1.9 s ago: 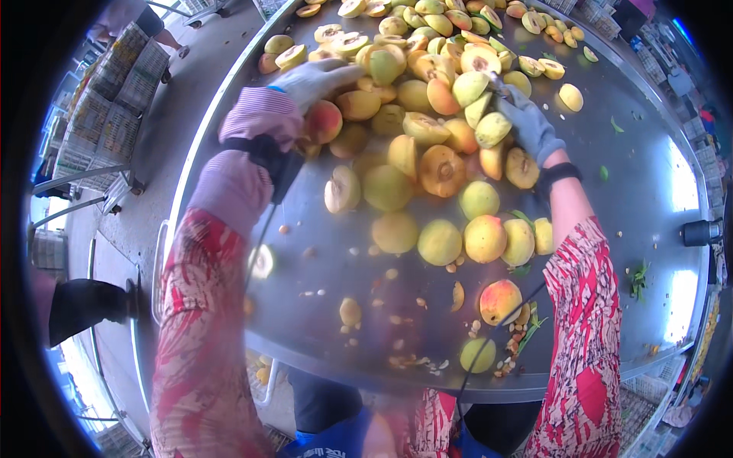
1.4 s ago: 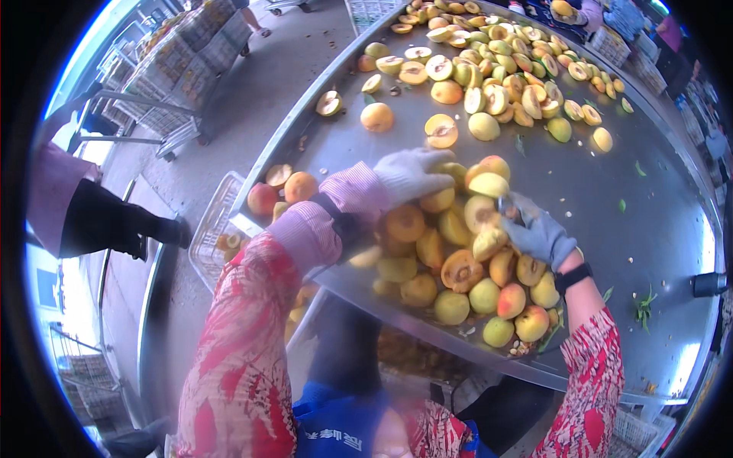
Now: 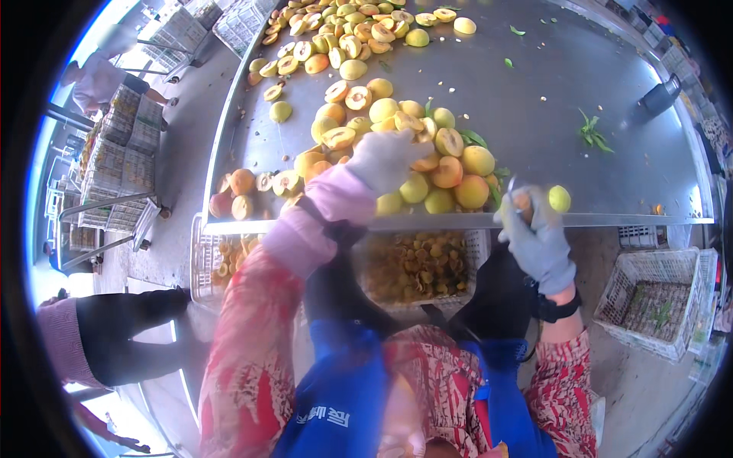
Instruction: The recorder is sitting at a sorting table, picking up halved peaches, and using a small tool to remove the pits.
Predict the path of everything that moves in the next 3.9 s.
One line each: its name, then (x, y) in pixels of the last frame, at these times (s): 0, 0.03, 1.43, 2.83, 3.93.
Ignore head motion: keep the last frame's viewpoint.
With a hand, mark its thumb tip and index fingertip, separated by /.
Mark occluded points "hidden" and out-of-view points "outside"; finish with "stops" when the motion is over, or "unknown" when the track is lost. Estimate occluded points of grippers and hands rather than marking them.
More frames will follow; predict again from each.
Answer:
small metal pitting tool: (511, 189) (506, 202) (395, 259) (397, 279) hidden
orange peach half: (417, 149) (418, 154) (386, 246) (392, 259) hidden
left hand: (409, 155)/(408, 148) (417, 160)/(416, 152) (362, 228)/(381, 223) (385, 236)/(394, 244) (278, 222)/(267, 212)
right hand: (507, 198)/(511, 202) (502, 214)/(505, 218) (391, 270)/(402, 264) (396, 286)/(395, 295) (413, 280)/(416, 277)

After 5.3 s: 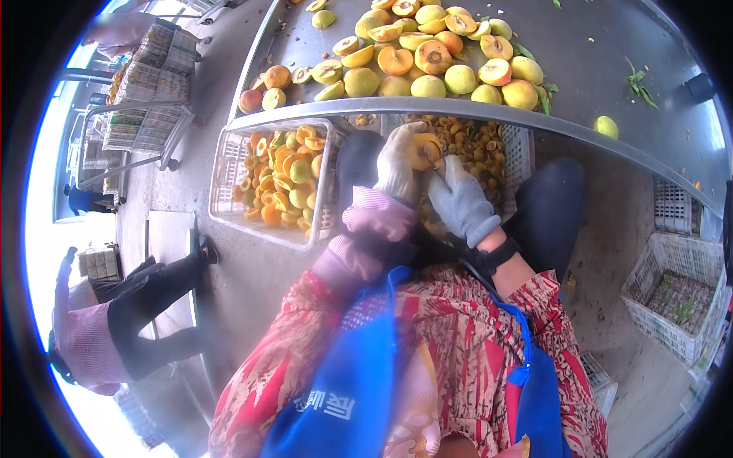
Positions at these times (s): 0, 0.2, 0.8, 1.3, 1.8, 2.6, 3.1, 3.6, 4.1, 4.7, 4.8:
yellow-orange peach half: (425, 150) (429, 148) (423, 149) (427, 157) (429, 143) (428, 151) (433, 153) (432, 152) (430, 159) stops
left hand: (403, 127)/(422, 125) (407, 126)/(422, 125) (402, 124)/(421, 124) (412, 128)/(429, 139) (414, 123)/(428, 129) (413, 128)/(421, 135) (413, 130)/(428, 139) (416, 124)/(435, 135) (413, 121)/(434, 143) (434, 125)/(446, 151) (428, 126)/(442, 147)
right hand: (429, 178)/(439, 169) (429, 178)/(439, 169) (432, 177)/(436, 162) (426, 172)/(432, 179) (431, 177)/(428, 169) (414, 175)/(411, 184) (430, 182)/(433, 177) (428, 186)/(421, 187) (426, 192)/(422, 192) (423, 201)/(422, 207) (422, 192)/(418, 200)

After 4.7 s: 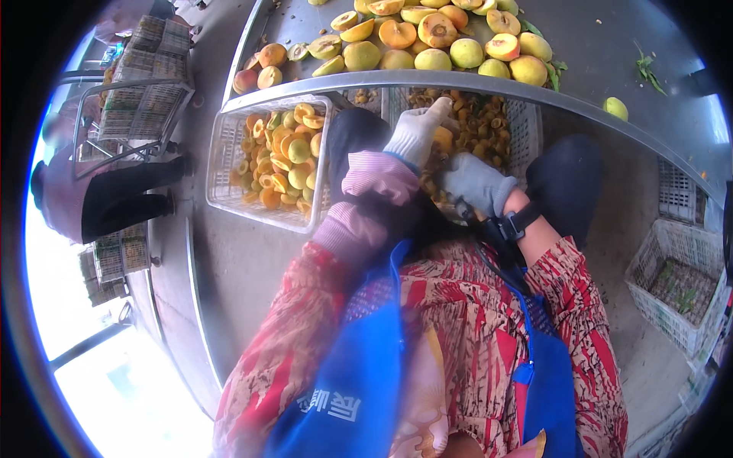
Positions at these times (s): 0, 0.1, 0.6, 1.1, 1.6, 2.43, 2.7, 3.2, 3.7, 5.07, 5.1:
small metal pitting tool: hidden hidden hidden (450, 160) (511, 125) hidden hidden hidden hidden hidden hidden
yellow-orange peach half: (441, 139) (437, 139) (429, 125) (421, 111) hidden hidden hidden hidden hidden hidden hidden
yellow peach half: hidden hidden hidden hidden hidden hidden hidden (385, 9) (414, 121) (435, 121) (434, 121)
left hand: (441, 99)/(453, 126) (434, 99)/(448, 122) (464, 141)/(463, 148) (390, 74)/(416, 85) (250, 123)/(242, 125) (375, 26)/(364, 19) (406, 12)/(397, 3) (384, 14)/(377, 1) (411, 108)/(397, 90) (424, 95)/(429, 102) (422, 95)/(427, 102)
right hand: (430, 177)/(428, 184) (429, 168)/(424, 176) (435, 187)/(440, 191) (443, 180)/(447, 191) (495, 137)/(497, 138) (459, 162)/(460, 160) (433, 166)/(435, 163) (456, 114)/(450, 102) (439, 157)/(440, 144) (427, 161)/(429, 160) (427, 160)/(430, 158)

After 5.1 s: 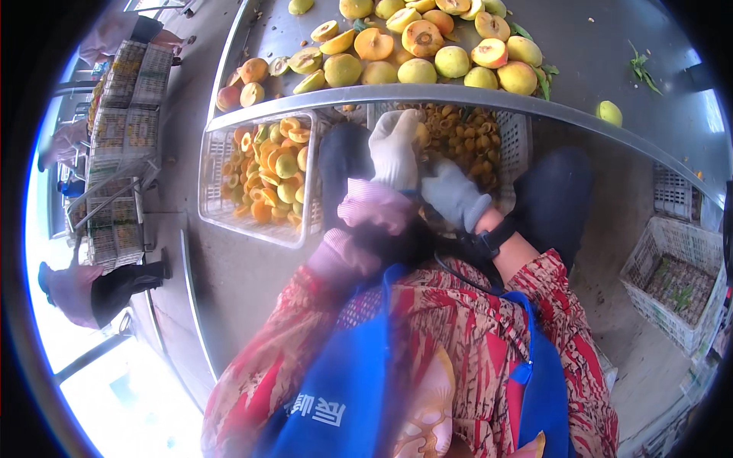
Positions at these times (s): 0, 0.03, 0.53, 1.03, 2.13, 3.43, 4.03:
small metal pitting tool: hidden hidden hidden (438, 170) (475, 96) (421, 154) (423, 169)
yellow peach half: (420, 135) (419, 136) (425, 146) (443, 153) hidden hidden hidden
large orange peach half: (421, 38) (421, 38) (421, 38) (421, 38) (434, 87) (417, 143) (419, 150)
left hand: (408, 109)/(413, 116) (405, 109)/(411, 115) (420, 115)/(429, 126) (432, 112)/(444, 122) (433, 76)/(426, 57) (383, 111)/(410, 119) (406, 114)/(425, 130)
right hand: (413, 175)/(416, 173) (413, 175)/(417, 170) (423, 180)/(427, 186) (441, 198)/(448, 210) (460, 113)/(455, 97) (420, 169)/(417, 180) (421, 185)/(420, 196)

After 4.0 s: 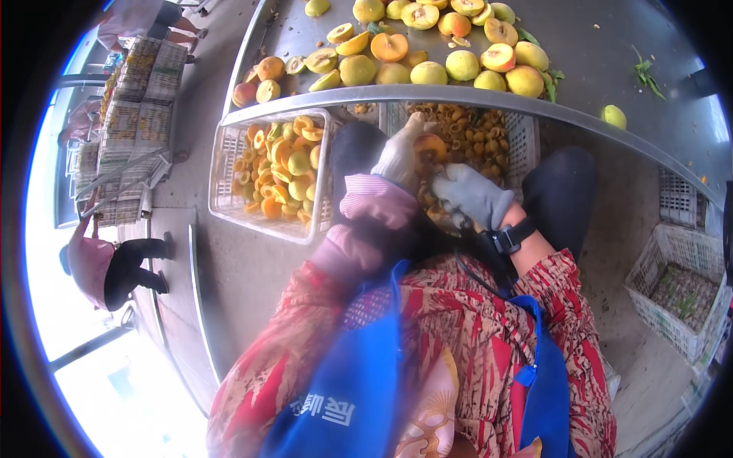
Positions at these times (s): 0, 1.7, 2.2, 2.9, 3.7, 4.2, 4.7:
small metal pitting tool: (433, 167) (451, 147) (452, 109) (430, 147) (432, 141) (435, 149) (433, 153)
yellow-green peach half: hidden (401, 9) (427, 95) (423, 135) (430, 133) stops
left hand: (417, 114)/(435, 131) (429, 20)/(406, 8) (437, 91)/(423, 78) (404, 100)/(412, 104) (418, 102)/(421, 107) (416, 107)/(420, 109) (430, 109)/(440, 114)
right hand: (431, 183)/(430, 194) (446, 169)/(442, 157) (444, 134)/(443, 118) (427, 170)/(433, 157) (427, 142)/(427, 156) (428, 171)/(421, 169) (430, 169)/(431, 179)

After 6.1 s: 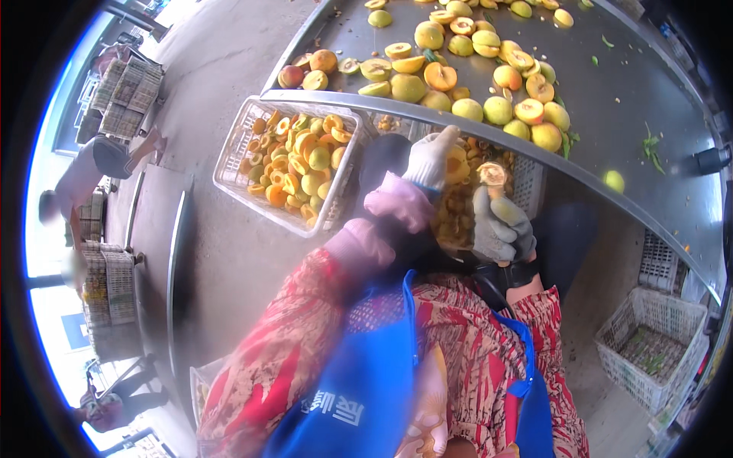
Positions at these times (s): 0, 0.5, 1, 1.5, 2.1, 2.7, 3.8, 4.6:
small metal pitting tool: (490, 180) (483, 179) (477, 178) (473, 177) (467, 172) (451, 171) (446, 183) (452, 196)
green-skinned peach half: (497, 110) (497, 110) (494, 89) (435, 149) (454, 159) (443, 161) (446, 174) (451, 177)
left hand: (455, 131)/(460, 139) (399, 80)/(389, 65) (496, 100)/(493, 82) (423, 127)/(440, 127) (441, 137)/(456, 137) (430, 132)/(446, 137) (430, 127)/(454, 149) (442, 133)/(456, 162)
right hand: (495, 200)/(483, 208) (473, 181)/(477, 175) (482, 185)/(493, 159) (472, 190)/(479, 166) (458, 181)/(451, 175) (449, 191)/(455, 186) (441, 203)/(437, 200) (444, 211)/(441, 217)

